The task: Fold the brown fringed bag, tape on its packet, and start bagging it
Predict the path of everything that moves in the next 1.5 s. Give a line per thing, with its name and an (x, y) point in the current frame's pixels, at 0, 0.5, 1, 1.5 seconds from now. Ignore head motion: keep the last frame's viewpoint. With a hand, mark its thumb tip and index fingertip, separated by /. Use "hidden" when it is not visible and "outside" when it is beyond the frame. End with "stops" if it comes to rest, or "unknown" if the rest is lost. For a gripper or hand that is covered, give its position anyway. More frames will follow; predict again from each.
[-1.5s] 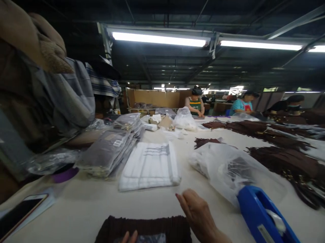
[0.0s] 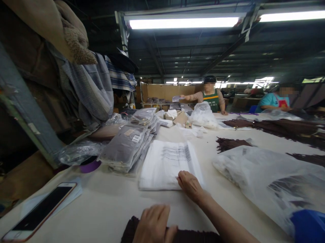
clear plastic bag with printed text: (171, 164) (173, 169) (172, 176) (170, 187)
right hand: (178, 177)/(180, 180) (184, 189)/(181, 196) (207, 193)/(201, 194) (212, 196)/(212, 193)

